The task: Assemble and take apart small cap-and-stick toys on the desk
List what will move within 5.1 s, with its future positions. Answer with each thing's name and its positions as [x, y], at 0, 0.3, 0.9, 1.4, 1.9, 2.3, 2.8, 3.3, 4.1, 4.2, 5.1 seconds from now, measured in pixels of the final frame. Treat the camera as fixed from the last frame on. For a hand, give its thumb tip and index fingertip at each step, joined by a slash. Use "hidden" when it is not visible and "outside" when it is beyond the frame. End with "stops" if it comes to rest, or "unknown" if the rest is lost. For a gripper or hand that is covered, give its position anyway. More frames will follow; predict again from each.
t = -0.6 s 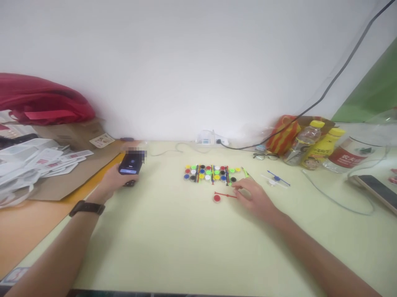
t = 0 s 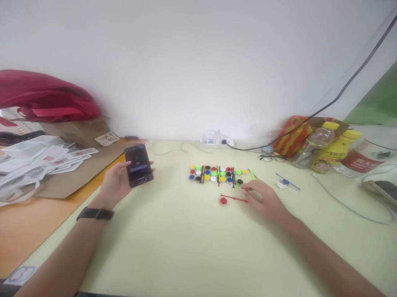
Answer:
black smartphone: [139, 165] [147, 171] [159, 179] [159, 180] [160, 180] [160, 181] [159, 181] [158, 182] [157, 182] [157, 182] [146, 184]
left hand: [136, 162]/[145, 158] [140, 160]/[155, 160] [155, 167]/[171, 169] [156, 167]/[171, 171] [157, 167]/[171, 171] [158, 167]/[171, 170] [164, 177]/[166, 168] [165, 180]/[166, 168] [156, 168]/[165, 169] [155, 168]/[165, 169] unknown
right hand: [246, 192]/[241, 191] [246, 192]/[241, 191] [246, 192]/[242, 193] [246, 192]/[243, 194] [246, 192]/[244, 195] [246, 193]/[244, 195] [246, 193]/[244, 195] [246, 193]/[244, 196] [245, 194]/[243, 197] [244, 196]/[243, 197] [239, 200]/[236, 204]

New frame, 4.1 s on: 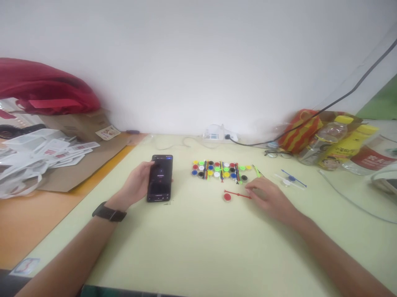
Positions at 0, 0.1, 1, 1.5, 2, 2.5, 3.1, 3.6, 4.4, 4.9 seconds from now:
black smartphone: [160, 177] [160, 177] [149, 179] [144, 180] [145, 177] [141, 179] stops
red stick: [238, 194] [238, 194] [237, 195] [238, 194] [245, 184] [241, 187] [235, 194] [234, 195] [233, 197] [228, 180]
right hand: [250, 191]/[248, 193] [249, 192]/[247, 194] [244, 196]/[240, 200] [245, 194]/[243, 199] [249, 189]/[243, 188] [250, 187]/[246, 183] [240, 191]/[241, 187] [238, 193]/[239, 191] [242, 190]/[239, 189] [243, 192]/[244, 196]

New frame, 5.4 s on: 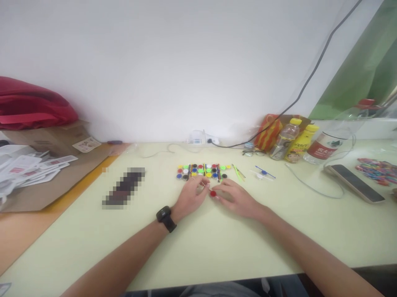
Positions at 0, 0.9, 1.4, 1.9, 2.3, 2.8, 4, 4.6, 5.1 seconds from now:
red cap: [213, 193] [229, 198] [248, 189] hidden hidden hidden hidden [264, 180] [264, 180]
red stick: [208, 187] [224, 197] [244, 190] [258, 174] [270, 182] stops
left hand: [208, 185]/[210, 186] [214, 196]/[216, 199] [214, 198]/[216, 202] [214, 199]/[217, 201] stops
right hand: [218, 198]/[212, 194] [233, 201]/[234, 201] [254, 197]/[249, 193] [265, 180]/[261, 177] [241, 182]/[237, 179] [238, 183]/[239, 185] [248, 177]/[241, 174] [241, 184]/[236, 185] [246, 181]/[242, 183]

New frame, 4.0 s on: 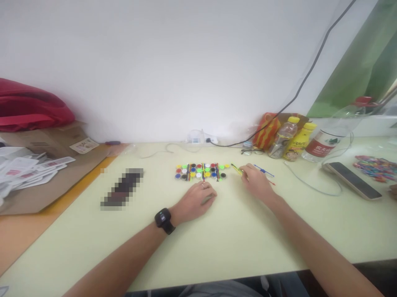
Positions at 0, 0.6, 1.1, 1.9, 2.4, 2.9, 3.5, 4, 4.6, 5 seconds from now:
black cap: [223, 175] [223, 175] [228, 171] [232, 169] stops
right hand: [246, 176]/[239, 173] [240, 183]/[235, 184] [244, 180]/[240, 182] [238, 169]/[237, 166] [241, 169]/[237, 170] [239, 174]/[234, 175] [236, 178]/[228, 176] [233, 179]/[228, 176] stops

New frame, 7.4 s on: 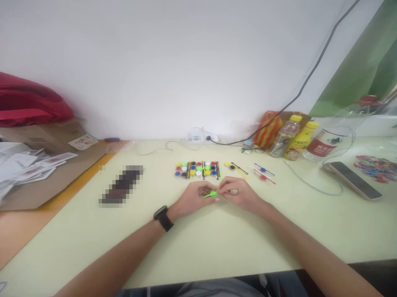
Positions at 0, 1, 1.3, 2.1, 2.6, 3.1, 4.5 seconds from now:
green cap: [213, 194] [216, 190] [220, 191] [216, 186] stops
green stick: [212, 195] [219, 188] [220, 196] [218, 192] stops
left hand: [220, 199]/[220, 194] [219, 193]/[219, 185] [217, 197]/[219, 189] [215, 190]/[214, 184] stops
right hand: [220, 193]/[217, 198] [222, 189]/[221, 191] [223, 185]/[221, 186] [231, 175]/[237, 194] [219, 190]/[221, 186] [225, 183]/[225, 164] [218, 190]/[220, 188]

